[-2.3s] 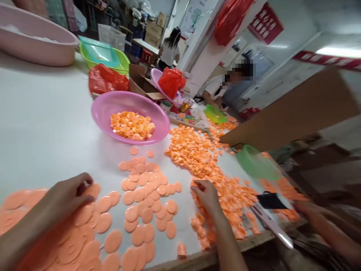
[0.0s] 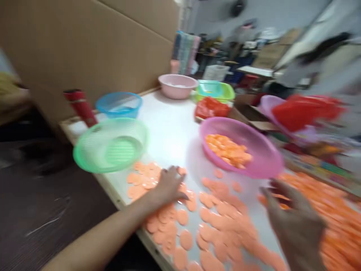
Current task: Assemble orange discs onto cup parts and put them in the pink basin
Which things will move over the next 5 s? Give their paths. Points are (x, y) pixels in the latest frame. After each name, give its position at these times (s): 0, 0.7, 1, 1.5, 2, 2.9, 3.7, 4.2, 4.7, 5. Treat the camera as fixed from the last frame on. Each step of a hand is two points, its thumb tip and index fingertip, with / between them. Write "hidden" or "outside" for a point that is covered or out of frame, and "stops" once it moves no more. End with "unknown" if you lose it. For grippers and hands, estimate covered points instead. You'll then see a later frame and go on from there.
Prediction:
orange cup part: hidden outside outside outside (185, 194) (185, 192) hidden hidden hidden hidden
left hand: (189, 197)/(187, 176) (181, 192)/(184, 192) (180, 198)/(185, 193) (181, 196)/(185, 193) (181, 195)/(183, 195) (182, 189)/(182, 193) (191, 233)/(202, 201) (178, 260)/(198, 226) (176, 247)/(193, 227) (179, 235)/(191, 224)
right hand: (275, 203)/(279, 195) outside outside outside (188, 193)/(187, 195) (186, 194)/(185, 198) (215, 245)/(213, 223) (206, 243)/(203, 220) outside outside

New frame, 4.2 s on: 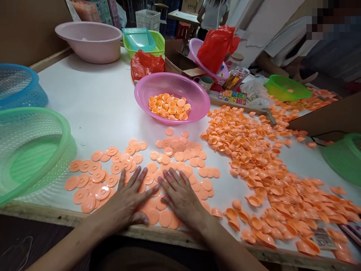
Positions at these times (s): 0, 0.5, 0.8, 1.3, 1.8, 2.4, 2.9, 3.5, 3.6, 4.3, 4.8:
orange cup part: hidden hidden (233, 211) (182, 194) (155, 189) (155, 186) (163, 203) (168, 212) (169, 208) hidden hidden
orange disc: hidden hidden (154, 189) (154, 189) (153, 192) (153, 189) (162, 197) (166, 206) (168, 201) hidden hidden
orange cup part: hidden hidden hidden hidden (217, 214) (217, 214) (217, 214) (217, 214) (217, 214) (217, 214) (207, 202)
orange disc: hidden hidden hidden hidden hidden (139, 192) (139, 192) (139, 192) (139, 192) (147, 178) (152, 184)
left hand: (147, 221)/(156, 186) (142, 213)/(151, 190) (144, 202)/(151, 187) (145, 191)/(150, 188) (150, 192)/(153, 191) (153, 186)/(148, 195) (163, 207)/(165, 197) (168, 214)/(172, 211) (169, 212)/(173, 209) (147, 187)/(154, 181) (149, 187)/(151, 182)
right hand: (165, 193)/(159, 178) (234, 197)/(227, 196) (237, 213)/(230, 207) (187, 193)/(186, 195) (160, 189)/(159, 192) (160, 186)/(159, 192) (171, 203)/(167, 197) (169, 209)/(168, 204) (170, 208)/(168, 203) (222, 174)/(217, 174) (206, 200)/(202, 197)

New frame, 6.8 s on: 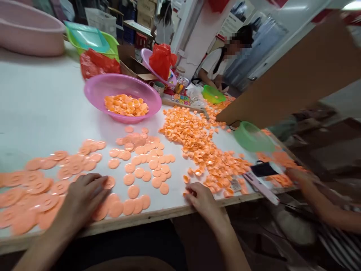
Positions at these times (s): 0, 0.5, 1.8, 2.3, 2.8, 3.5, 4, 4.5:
orange cup part: (187, 196) (113, 181) hidden hidden hidden hidden hidden hidden
orange cup part: hidden hidden hidden (188, 175) (111, 179) (108, 176) hidden hidden
orange disc: hidden hidden (101, 212) (109, 179) (109, 183) (106, 179) hidden hidden
left hand: (110, 186)/(110, 181) (108, 184)/(111, 179) (94, 206)/(98, 205) (109, 181)/(110, 180) (108, 183)/(110, 182) (108, 178)/(109, 181) (95, 164)/(95, 150) (102, 187)/(101, 166)
right hand: (191, 193)/(187, 191) (120, 177)/(116, 180) (140, 112)/(141, 109) (188, 175)/(188, 178) (119, 176)/(115, 179) (113, 178)/(112, 182) (142, 103)/(147, 98) (190, 169)/(191, 167)

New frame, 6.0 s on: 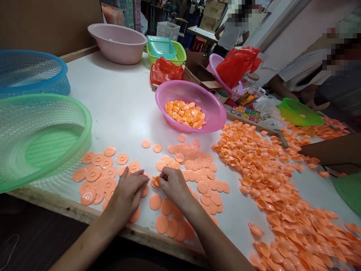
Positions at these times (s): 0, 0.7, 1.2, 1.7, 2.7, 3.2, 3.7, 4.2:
orange cup part: (156, 181) (168, 163) hidden hidden hidden hidden hidden hidden
orange disc: (145, 179) (163, 165) hidden hidden hidden hidden hidden hidden
orange cup part: hidden hidden hidden (259, 231) (149, 159) (148, 160) hidden hidden
orange disc: hidden hidden hidden (145, 173) (145, 161) (146, 162) hidden hidden
left hand: (146, 184)/(154, 180) (136, 170)/(139, 169) (143, 174)/(146, 164) (139, 188)/(143, 184) (143, 156)/(148, 157) (144, 153)/(148, 154) unknown
right hand: (164, 180)/(162, 182) (171, 159)/(170, 163) (245, 194)/(241, 190) (260, 231)/(256, 231) (150, 161)/(147, 166) (153, 158)/(149, 162) (239, 167)/(233, 165) (237, 185)/(238, 182)

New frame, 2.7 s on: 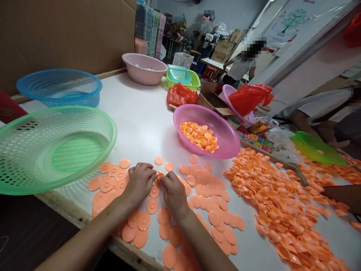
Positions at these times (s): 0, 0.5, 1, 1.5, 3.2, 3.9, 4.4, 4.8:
orange cup part: hidden hidden hidden (264, 232) (156, 187) hidden hidden hidden
orange cup part: hidden hidden hidden hidden hidden hidden (263, 224) (159, 196)
right hand: (163, 179)/(158, 184) (166, 177)/(161, 181) (256, 202)/(249, 198) (254, 223)/(254, 219) (157, 188)/(158, 187) (258, 188)/(252, 187) (259, 215)/(260, 220) (164, 195)/(163, 197)

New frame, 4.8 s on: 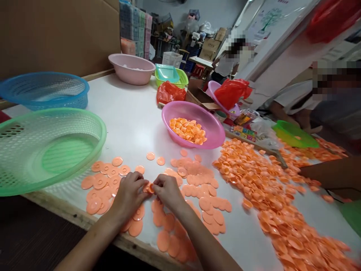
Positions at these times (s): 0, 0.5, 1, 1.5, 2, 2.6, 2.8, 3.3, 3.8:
orange cup part: (151, 187) (150, 185) (148, 186) (165, 165) (178, 209) (176, 203) (180, 174) hidden hidden
orange disc: (148, 189) (148, 188) (147, 188) (161, 166) (175, 202) (175, 197) (177, 171) hidden hidden
orange disc: hidden hidden hidden hidden hidden hidden hidden (141, 185) (141, 195)
left hand: (148, 190)/(150, 185) (144, 185)/(147, 187) (148, 183)/(146, 188) (155, 183)/(157, 176) (172, 213)/(171, 195) (170, 207)/(172, 192) (156, 198)/(158, 182) (142, 189)/(145, 181) (135, 198)/(138, 193)
right hand: (155, 186)/(155, 187) (153, 186)/(152, 188) (151, 187)/(151, 187) (170, 160)/(171, 160) (182, 206)/(180, 198) (176, 202)/(175, 197) (182, 173)/(181, 170) (237, 188)/(234, 185) (244, 202)/(244, 204)

